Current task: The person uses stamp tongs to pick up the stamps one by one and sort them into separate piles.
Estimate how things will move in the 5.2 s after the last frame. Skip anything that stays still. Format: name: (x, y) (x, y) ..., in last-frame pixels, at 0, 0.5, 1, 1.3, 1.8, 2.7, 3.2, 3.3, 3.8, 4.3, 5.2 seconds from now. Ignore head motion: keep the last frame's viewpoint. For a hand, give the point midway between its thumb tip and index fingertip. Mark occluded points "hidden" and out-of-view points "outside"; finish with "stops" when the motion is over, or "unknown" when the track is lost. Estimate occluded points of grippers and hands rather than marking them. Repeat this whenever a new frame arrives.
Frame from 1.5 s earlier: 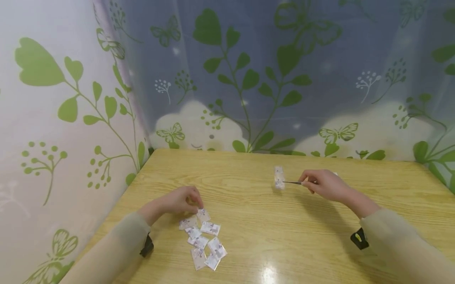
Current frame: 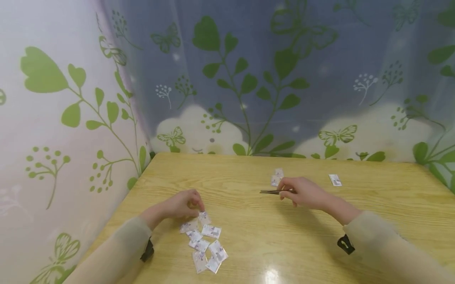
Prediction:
metal stamp tongs: (274, 192) (243, 202) (225, 212) (219, 214) (224, 219) (220, 213) (229, 206) (236, 205) (271, 216) (274, 216) (280, 218)
pale pink postage stamp: (204, 219) (204, 219) (204, 219) (204, 219) (204, 219) (205, 218) (213, 210) (220, 209) (257, 222) (260, 223) (262, 219)
left hand: (203, 209) (203, 209) (203, 209) (203, 209) (202, 209) (203, 209) (209, 198) (213, 196) (248, 209) (253, 214) (254, 216)
right hand: (277, 191) (244, 200) (228, 208) (223, 210) (228, 214) (223, 209) (232, 202) (238, 201) (273, 211) (276, 211) (280, 215)

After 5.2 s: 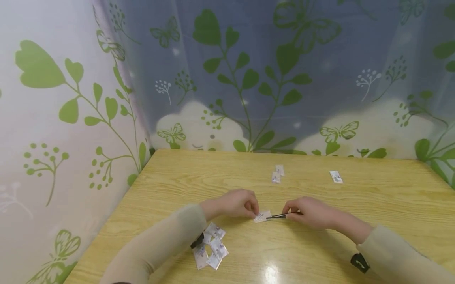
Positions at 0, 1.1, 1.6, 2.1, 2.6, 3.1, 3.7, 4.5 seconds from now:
metal stamp tongs: (281, 215) (273, 206) (278, 209) (278, 213) (295, 201) (305, 181) (299, 185) (292, 193)
pale pink postage stamp: (262, 216) (261, 214) (261, 213) (261, 213) (275, 196) (286, 176) (282, 179) (283, 180)
left hand: (254, 213) (256, 209) (256, 210) (256, 209) (221, 219) (216, 222) stops
right hand: (281, 212) (275, 203) (279, 207) (279, 210) (294, 198) (303, 181) (297, 182) (291, 190)

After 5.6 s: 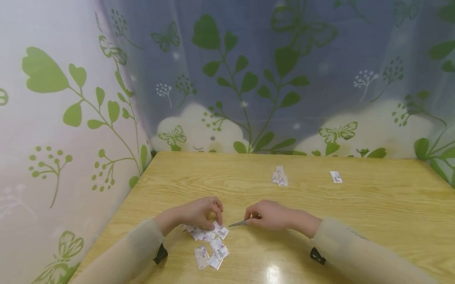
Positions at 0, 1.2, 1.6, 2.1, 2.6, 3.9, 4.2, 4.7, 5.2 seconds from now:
metal stamp tongs: (241, 223) (239, 227) (236, 228) (232, 226) (244, 220) (267, 215) (270, 212) (274, 209) (324, 192)
white printed postage stamp: (221, 231) (220, 233) (218, 231) (219, 232) (229, 225) (254, 216) (254, 216) (258, 214) (304, 192)
left hand: (218, 223) (218, 222) (217, 222) (218, 222) (223, 211) (251, 213) (251, 214) (247, 214) (228, 229)
right hand: (246, 219) (243, 222) (240, 224) (237, 222) (247, 216) (269, 212) (271, 209) (276, 206) (323, 191)

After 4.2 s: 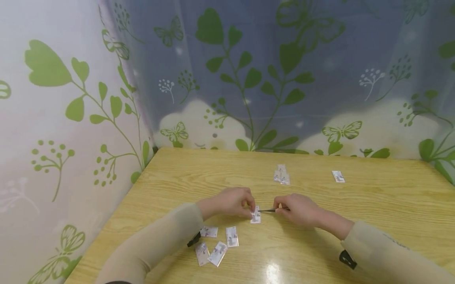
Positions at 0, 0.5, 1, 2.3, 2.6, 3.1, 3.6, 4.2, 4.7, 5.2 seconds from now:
metal stamp tongs: (271, 211) (275, 208) (326, 192) (352, 181) (357, 180) (314, 191) (278, 210) (255, 232) (252, 238) (248, 233)
white printed postage stamp: (255, 215) (260, 213) (306, 192) (333, 183) stops
left hand: (252, 212) (248, 212) (229, 226) stops
right hand: (272, 208) (277, 205) (325, 190) (349, 181) (353, 180) (314, 190) (278, 207) (255, 229) (254, 235) (250, 229)

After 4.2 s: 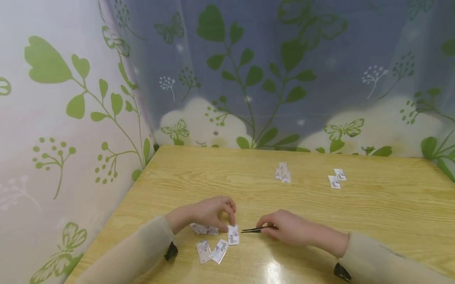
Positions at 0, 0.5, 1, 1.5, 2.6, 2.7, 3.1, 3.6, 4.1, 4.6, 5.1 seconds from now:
metal stamp tongs: (256, 230) (253, 236) (249, 230) (249, 230) (319, 192) (331, 188) (365, 182) (361, 184) (360, 184) (346, 189) (283, 215)
white printed postage stamp: (233, 235) (233, 234) (233, 235) (233, 234) (301, 191) (313, 186) (344, 181) stops
left hand: (230, 225) (230, 224) (230, 224) (230, 224) (225, 234) stops
right hand: (256, 227) (255, 233) (251, 227) (252, 226) (319, 192) (331, 188) (361, 183) (356, 183) (356, 185) (343, 189) (286, 214)

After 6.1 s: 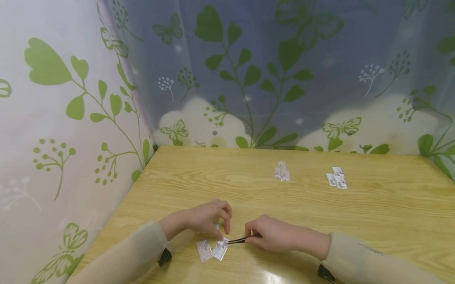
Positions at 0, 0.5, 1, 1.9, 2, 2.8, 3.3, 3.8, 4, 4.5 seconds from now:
metal stamp tongs: (241, 240) (242, 239) (239, 238) (278, 208) (281, 207) (284, 221) (280, 214) (280, 220) (279, 220) (277, 211)
white printed postage stamp: (220, 249) (221, 249) (220, 250) (261, 213) (264, 212) (266, 218) (264, 219) stops
left hand: (225, 232) (225, 232) (225, 232) (251, 211) (254, 211) (257, 212) (256, 212) (256, 212) (256, 213) (255, 216)
right hand: (246, 237) (248, 237) (244, 235) (280, 206) (283, 205) (285, 218) (282, 211) (282, 216) (282, 216) (278, 209)

